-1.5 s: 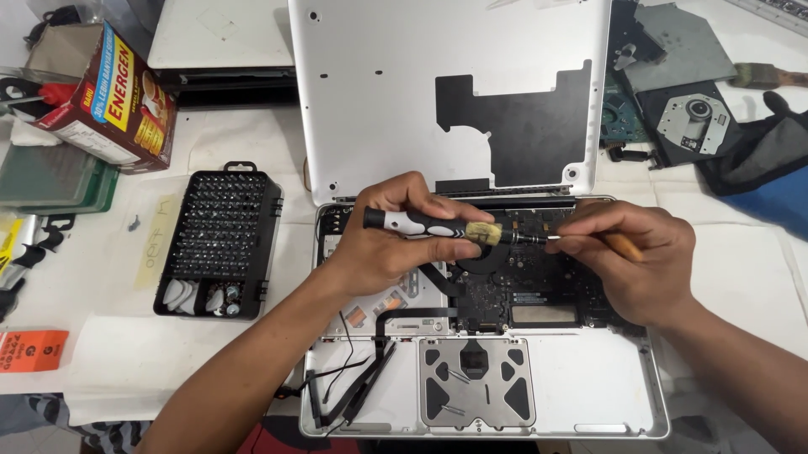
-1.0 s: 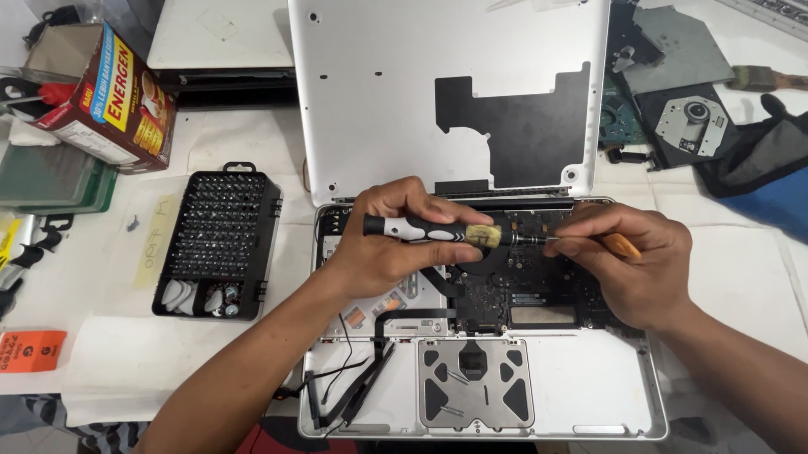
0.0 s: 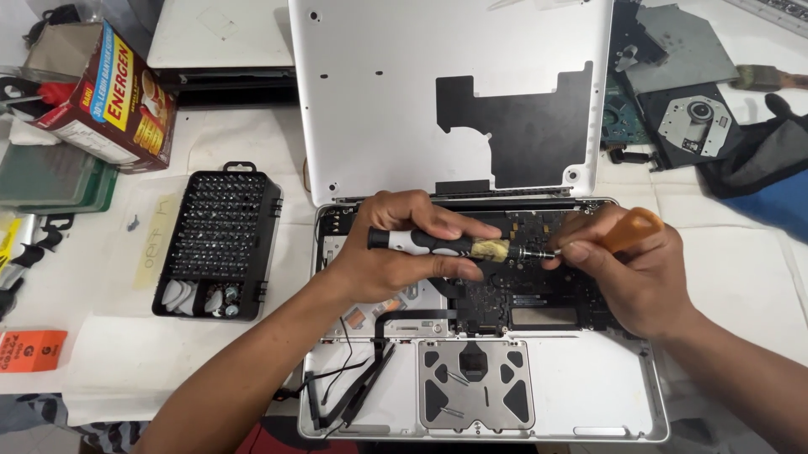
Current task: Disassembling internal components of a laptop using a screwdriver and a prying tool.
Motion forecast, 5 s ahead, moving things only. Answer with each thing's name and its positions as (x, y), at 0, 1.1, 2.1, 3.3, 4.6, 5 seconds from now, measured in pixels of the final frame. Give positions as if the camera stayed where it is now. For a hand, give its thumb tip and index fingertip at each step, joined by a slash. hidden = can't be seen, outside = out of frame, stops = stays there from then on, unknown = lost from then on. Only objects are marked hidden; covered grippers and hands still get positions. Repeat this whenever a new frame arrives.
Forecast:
black and white precision screwdriver: (454, 246) (463, 268) (444, 264) (437, 261) (423, 234) (433, 249)
small orange-handled brush: (616, 237) (633, 224) (571, 288) (546, 305) (545, 197) (576, 180)
left hand: (471, 277)/(445, 247) (487, 301)/(476, 261) (494, 281)/(492, 258) (491, 287)/(495, 262) (480, 243)/(479, 224) (490, 273)/(494, 252)
right hand: (569, 247)/(565, 252) (576, 248)/(582, 259) (529, 288)/(528, 283) (518, 286)/(518, 288) (575, 203)/(571, 193) (583, 188)/(561, 185)

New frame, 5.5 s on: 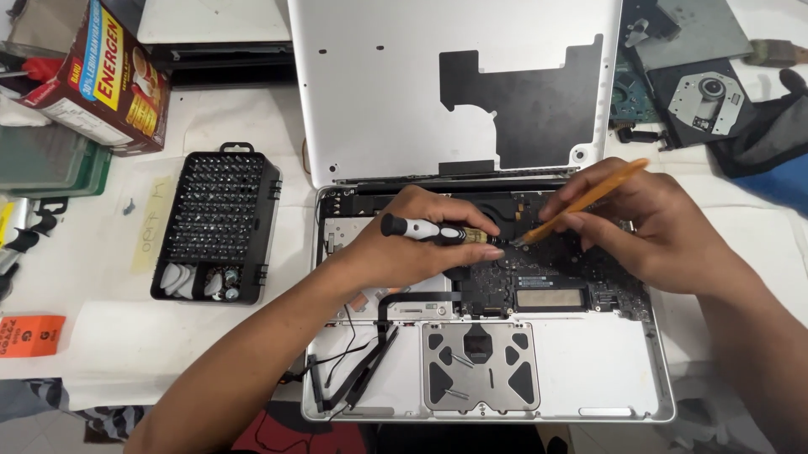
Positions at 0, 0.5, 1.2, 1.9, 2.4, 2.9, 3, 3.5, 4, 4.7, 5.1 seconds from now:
small orange-handled brush: (581, 203) (571, 219) (600, 215) (602, 227) (599, 224) (598, 221) (595, 206) (591, 221) (590, 218) (598, 217) (596, 210)
right hand: (573, 218)/(562, 202) (567, 233)/(558, 218) (592, 221)/(576, 223) (588, 227)/(584, 246) (590, 224)/(580, 233) (589, 218)/(578, 230) (587, 209)/(573, 217) (581, 212)/(569, 232) (581, 216)/(567, 240) (578, 211)/(586, 243) (584, 204)/(582, 229)

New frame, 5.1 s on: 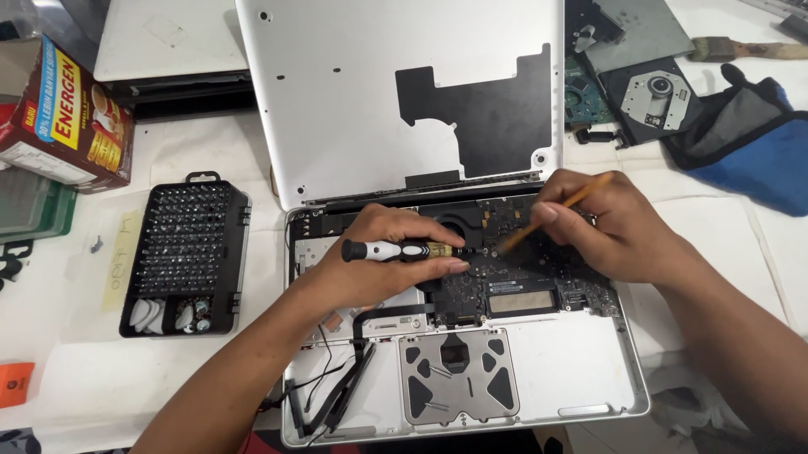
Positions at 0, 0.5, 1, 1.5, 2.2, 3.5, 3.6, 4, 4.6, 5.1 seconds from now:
right hand: (542, 208)/(543, 232) (540, 208)/(534, 226) (541, 199)/(532, 230) (542, 198)/(548, 227) (541, 208)/(538, 227) (536, 213)/(540, 235) (539, 209)/(542, 235) (535, 216)/(542, 237) (539, 222)/(532, 250) (536, 225)/(534, 248)

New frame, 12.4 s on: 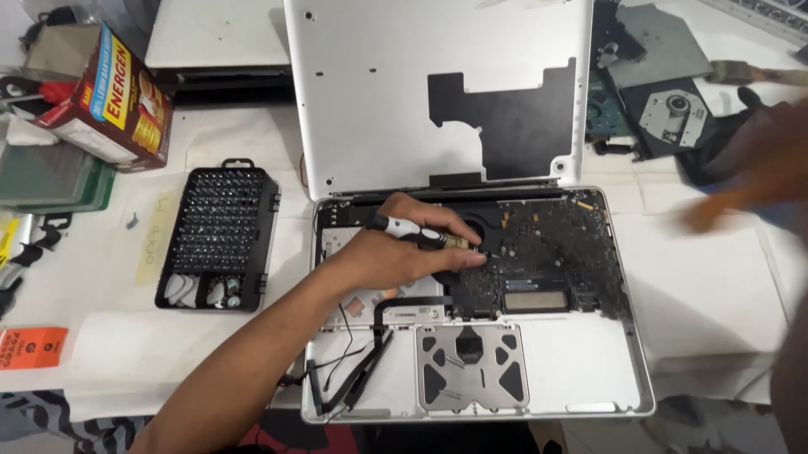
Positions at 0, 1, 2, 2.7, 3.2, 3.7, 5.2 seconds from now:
black and white precision screwdriver: (425, 235) (397, 221) (384, 201) (390, 201) (405, 228) stops
small orange-handled brush: hidden (538, 240) (479, 285) (507, 268) (535, 264) (537, 258) (541, 270)
left hand: (476, 263)/(480, 250) (453, 244)/(455, 244) (445, 202)/(446, 207) (450, 207)/(450, 210) (466, 248)/(460, 253) (456, 259)/(457, 263) (457, 256)/(458, 262)

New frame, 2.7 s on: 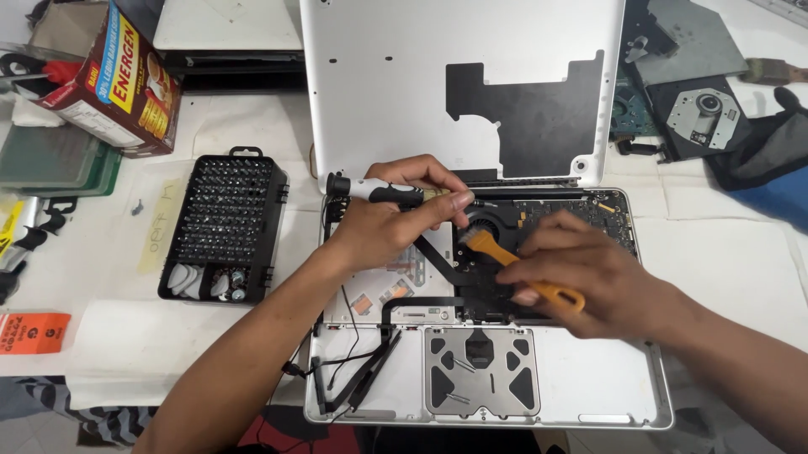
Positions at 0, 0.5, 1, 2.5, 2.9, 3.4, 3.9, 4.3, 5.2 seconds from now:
black and white precision screwdriver: (404, 194) (418, 222) stops
small orange-handled brush: (524, 269) (555, 266) (556, 259) (561, 273) stops
left hand: (467, 202)/(465, 205) (481, 246)/(474, 250) (470, 257)/(471, 261) stops
right hand: (512, 297)/(501, 279) (555, 272)/(530, 273) (562, 257)/(539, 271) (561, 271)/(536, 288) (559, 270)/(535, 283) stops

